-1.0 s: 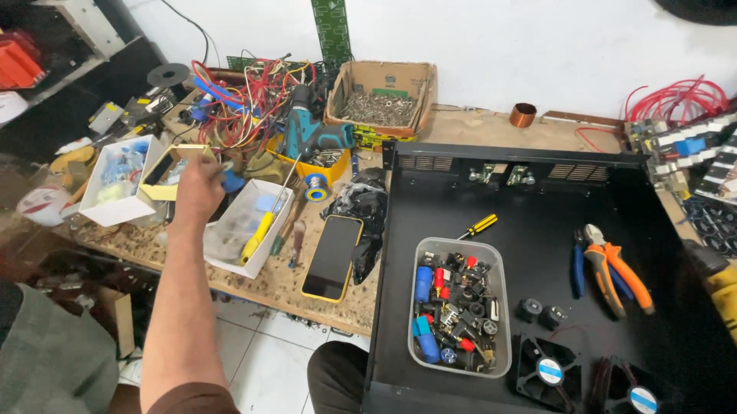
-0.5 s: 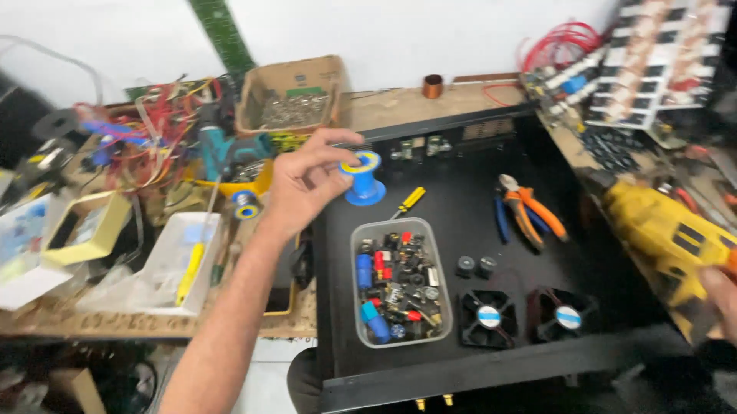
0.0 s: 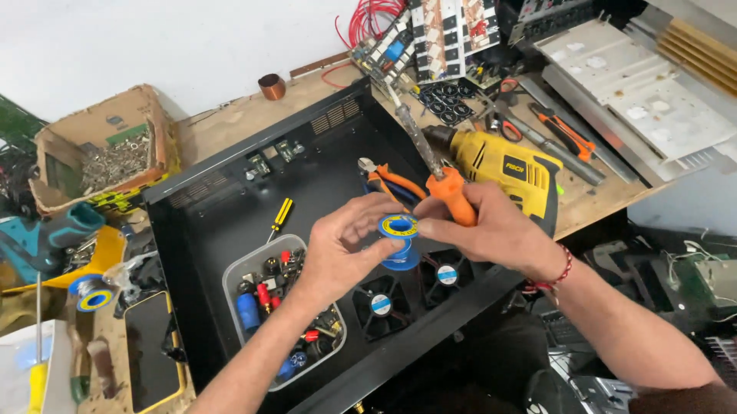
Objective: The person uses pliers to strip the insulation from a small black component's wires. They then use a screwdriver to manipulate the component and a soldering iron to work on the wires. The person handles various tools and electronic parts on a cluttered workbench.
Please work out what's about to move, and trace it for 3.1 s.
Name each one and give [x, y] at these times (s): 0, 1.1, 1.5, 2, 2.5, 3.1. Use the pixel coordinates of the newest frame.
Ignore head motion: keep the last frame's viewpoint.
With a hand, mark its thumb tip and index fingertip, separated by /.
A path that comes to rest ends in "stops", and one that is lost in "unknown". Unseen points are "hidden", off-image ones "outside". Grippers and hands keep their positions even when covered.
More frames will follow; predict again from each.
blue spool of solder wire: [398, 240] [360, 226] [369, 230] [353, 225] [353, 228] [350, 231]
soldering iron with orange handle: [444, 184] [426, 207] [411, 216] [385, 200] [388, 181] [434, 155]
left hand: [405, 246]/[396, 195] [370, 221]/[352, 219] [382, 227]/[365, 236] [368, 230]/[346, 235] [373, 228]/[348, 244] [353, 233]/[341, 197]
right hand: [420, 228]/[411, 216] [408, 255]/[407, 227] [399, 240]/[411, 218] [373, 238]/[368, 215] [378, 212]/[381, 218] [408, 215]/[408, 200]

